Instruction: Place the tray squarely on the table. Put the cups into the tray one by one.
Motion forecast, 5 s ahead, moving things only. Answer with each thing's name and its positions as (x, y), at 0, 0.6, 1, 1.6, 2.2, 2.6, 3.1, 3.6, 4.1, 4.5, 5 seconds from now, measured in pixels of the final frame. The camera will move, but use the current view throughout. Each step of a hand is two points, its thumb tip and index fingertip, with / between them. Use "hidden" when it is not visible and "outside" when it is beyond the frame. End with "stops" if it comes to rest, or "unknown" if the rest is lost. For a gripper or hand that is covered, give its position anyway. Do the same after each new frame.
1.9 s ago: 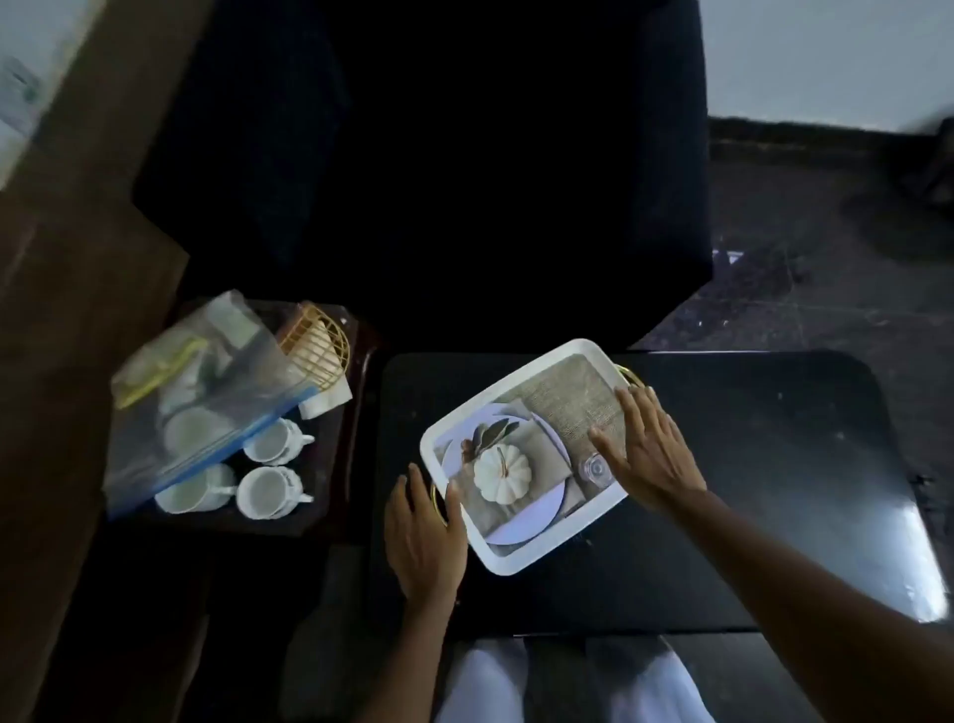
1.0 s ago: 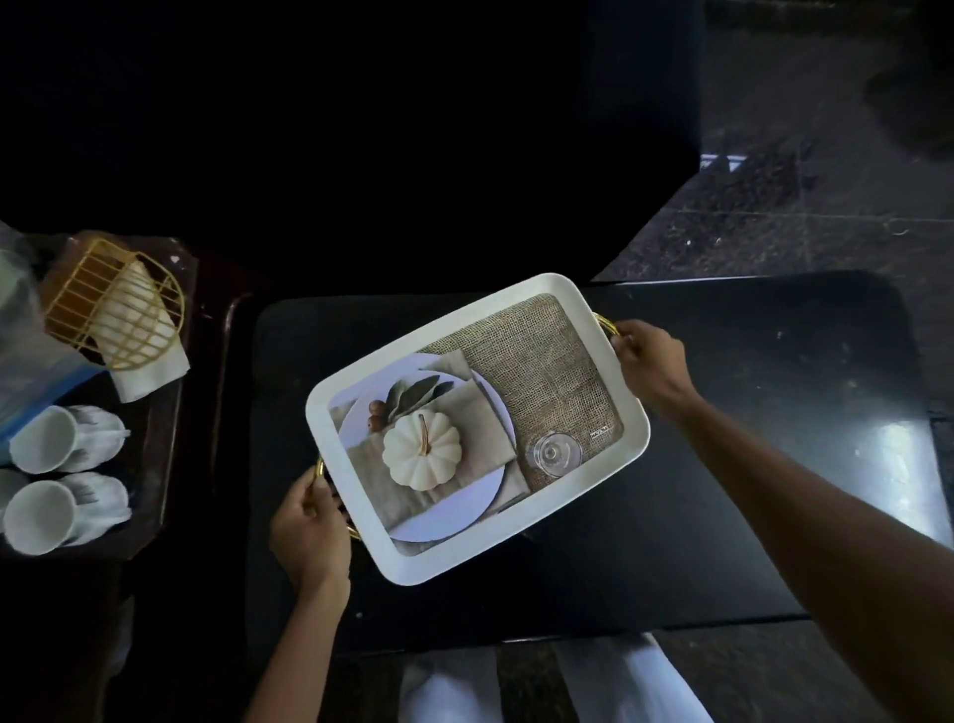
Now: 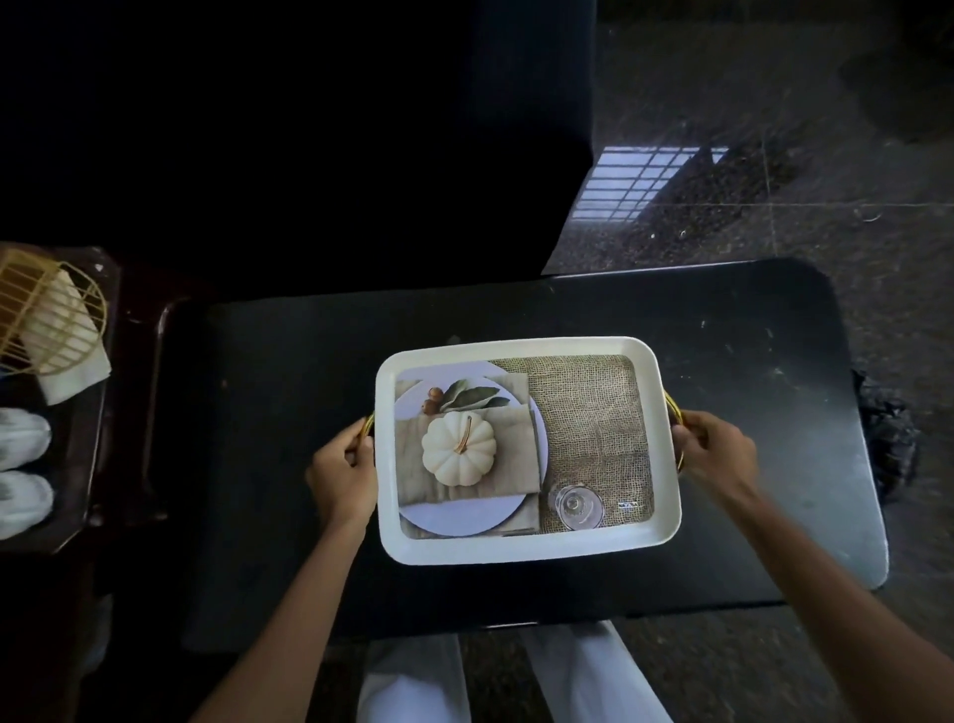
white tray with gold handles: (526, 450) (568, 428) stops
small white teacup: (18, 504) (18, 504) (18, 504) (20, 502) (12, 507) (67, 526) (382, 505) (427, 509) stops
left hand: (363, 443)/(365, 419) (308, 461)/(307, 439) outside outside outside outside (334, 518)/(340, 494) (396, 521)/(398, 500) (377, 532)/(380, 511) (23, 560)/(9, 537) outside
right hand: (679, 428)/(672, 419) (643, 426)/(644, 410) (265, 480)/(254, 466) (27, 532)/(27, 503) (22, 525)/(9, 520) (88, 544)/(47, 537) (415, 528)/(410, 513) (460, 521)/(457, 512) (481, 542)/(463, 505) (217, 500)/(197, 478) (6, 456)/(5, 419)

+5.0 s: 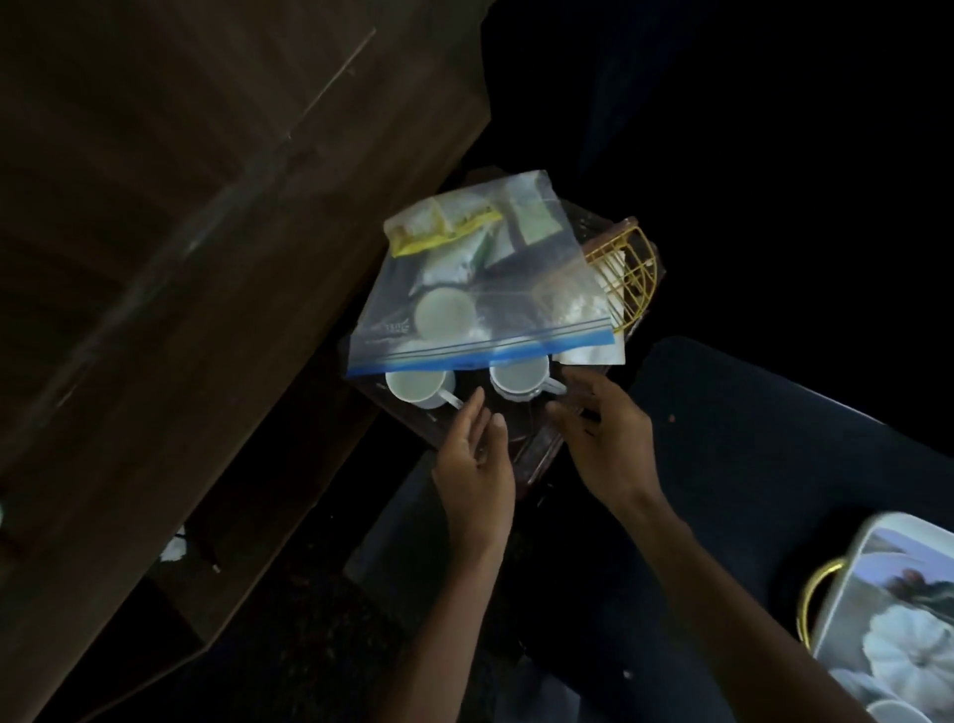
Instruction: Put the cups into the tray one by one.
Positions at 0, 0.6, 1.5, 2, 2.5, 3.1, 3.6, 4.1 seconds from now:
small white teacup: (520, 376) (523, 377) (932, 650) (898, 635) (880, 633) stops
left hand: (495, 415)/(479, 387) (501, 410)/(495, 379) (908, 658)/(909, 626) (876, 641)/(879, 621) (864, 647)/(865, 629) (371, 458)/(375, 437) (387, 394)/(384, 374) (391, 410)/(385, 385)
right hand: (553, 406)/(563, 372) (555, 394)/(552, 388) outside outside outside (560, 490)/(556, 463) (459, 427)/(457, 395) (456, 426)/(451, 413)

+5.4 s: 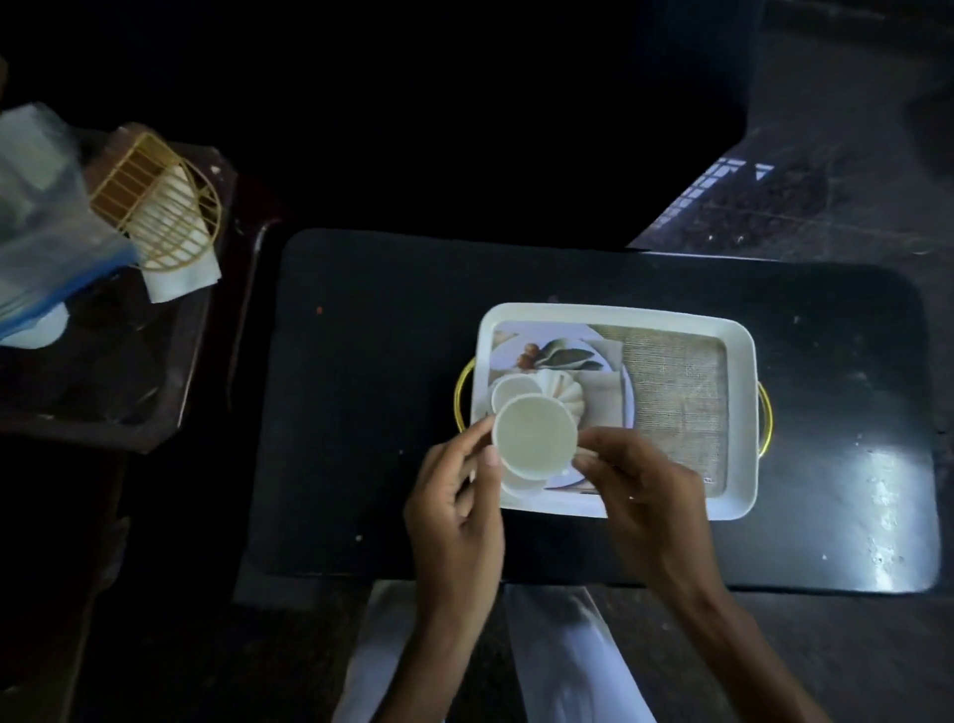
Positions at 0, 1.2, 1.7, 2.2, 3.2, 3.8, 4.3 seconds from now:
white mug: (534, 437) (607, 478) stops
white mug: (30, 319) (30, 319) (30, 319) (30, 319) (30, 319) (37, 326) (84, 367)
left hand: (487, 449)/(496, 419) (502, 457)/(523, 443) (452, 467)/(468, 451) (65, 484)/(88, 459) (2, 364)/outside (11, 376)/outside (55, 413)/(18, 380)
right hand: (574, 465)/(575, 449) (639, 487)/(649, 485) (644, 491)/(640, 473) (406, 419)/(409, 398) (70, 340)/(73, 339) (76, 346)/(69, 355) (96, 376)/(87, 364)

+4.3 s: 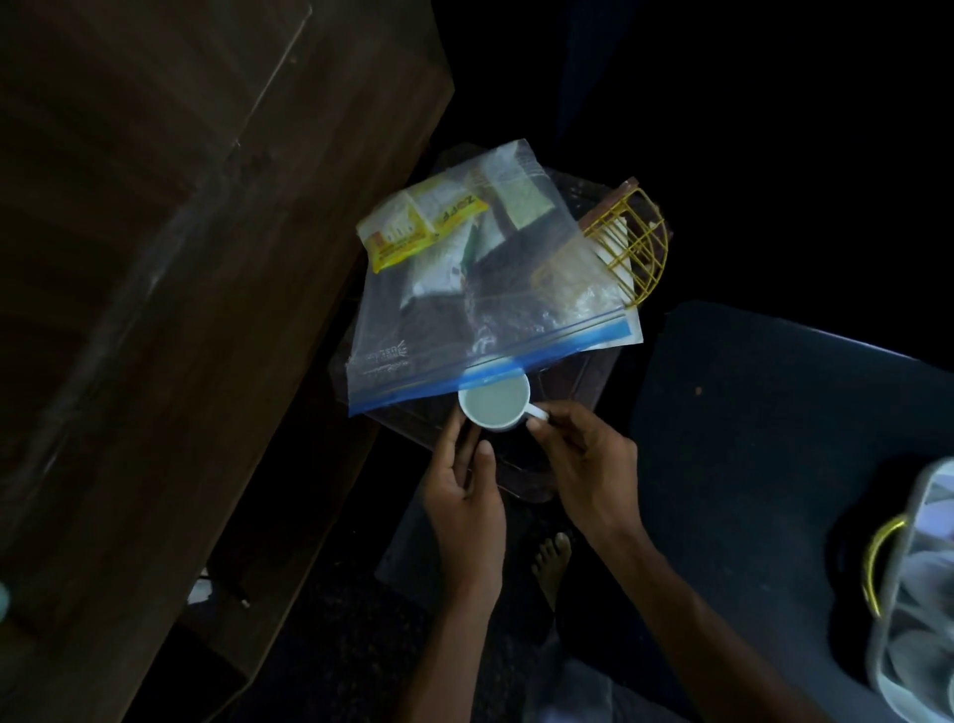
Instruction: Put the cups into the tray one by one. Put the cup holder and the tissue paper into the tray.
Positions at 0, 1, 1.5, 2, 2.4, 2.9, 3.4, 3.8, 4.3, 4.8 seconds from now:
white mug: (493, 397) outside outside outside outside outside stops
left hand: (482, 444)/(461, 402) (950, 629)/(942, 590) outside outside outside outside (703, 552)/(700, 494) (553, 423)/(550, 356) (614, 407)/(618, 359) (621, 411)/(628, 360)
right hand: (534, 422)/(531, 408) outside outside outside outside outside outside (669, 431)/(727, 349) (671, 264)/(676, 265) (643, 269)/(636, 285)

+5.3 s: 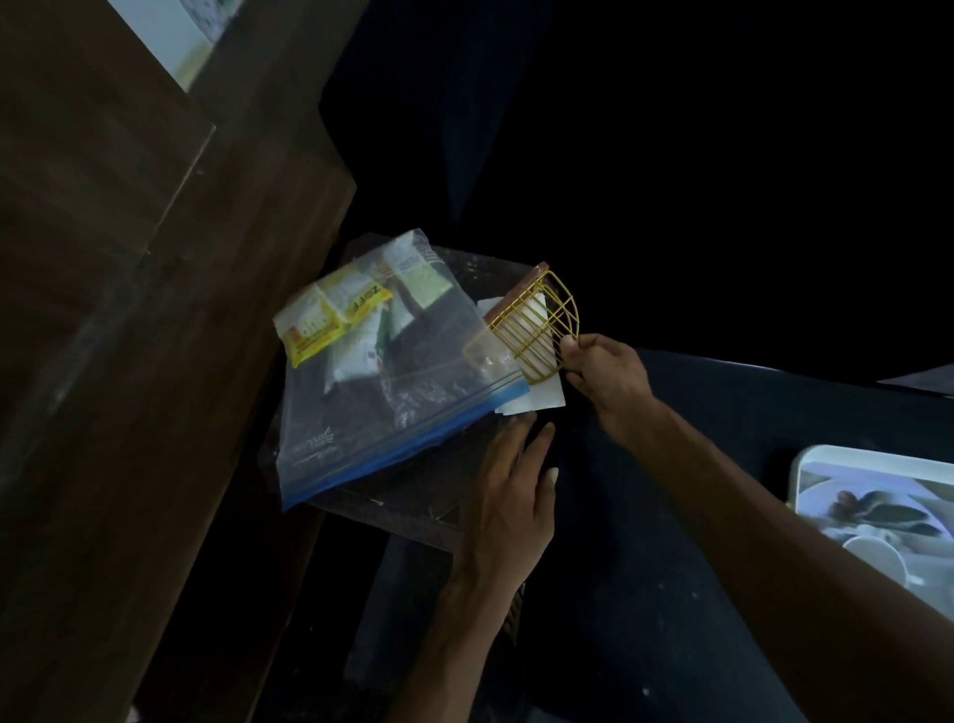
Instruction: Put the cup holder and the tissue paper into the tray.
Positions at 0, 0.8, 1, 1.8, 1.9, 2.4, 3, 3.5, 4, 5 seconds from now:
gold wire holder with wooden base: (529, 322) (538, 297) (566, 287) (789, 462) (831, 500) outside outside outside hidden hidden
folded white tissue paper: (525, 362) (525, 362) (525, 362) (525, 362) (525, 362) (525, 362) (525, 362) (525, 362) (525, 362) (509, 332)
left hand: (549, 469)/(545, 424) (537, 442)/(515, 404) (538, 441)/(513, 401) (814, 469)/(755, 407) (830, 488)/(803, 442) outside outside outside outside (541, 484)/(545, 454)
right hand: (563, 339)/(559, 349) (579, 310)/(581, 321) (611, 303)/(616, 311) (869, 483)/(872, 497) (929, 532)/(951, 537) outside outside outside outside (531, 369)/(545, 370)

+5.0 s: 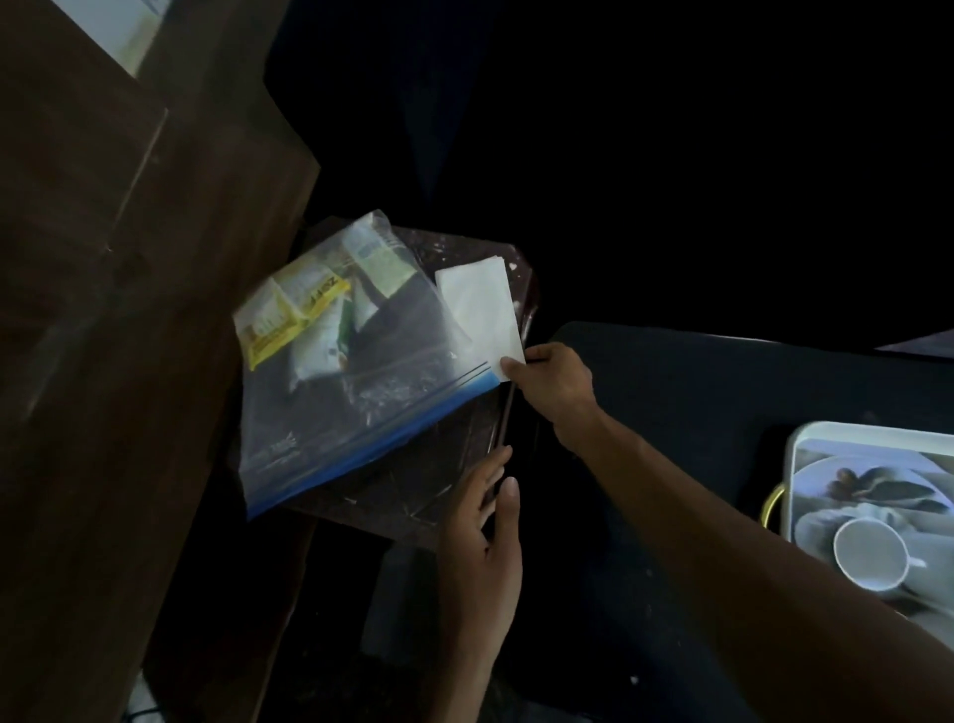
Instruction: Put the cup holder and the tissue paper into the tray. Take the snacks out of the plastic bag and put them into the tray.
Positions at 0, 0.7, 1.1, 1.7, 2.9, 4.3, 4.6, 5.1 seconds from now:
folded white tissue paper: (480, 316) (631, 455) (848, 534) outside outside stops
clear zip bag of snacks: (350, 362) (350, 362) (350, 362) (350, 362) (350, 362) (326, 315) (290, 280) (865, 707)
left hand: (509, 480)/(514, 447) (601, 431)/(588, 426) (796, 497)/(786, 497) outside outside (302, 357)/(317, 345) (206, 154)/(190, 190) unknown
right hand: (505, 355)/(522, 354) (674, 494)/(656, 491) (899, 586)/(900, 553) outside outside (515, 509)/(569, 419) (497, 495)/(563, 389) unknown

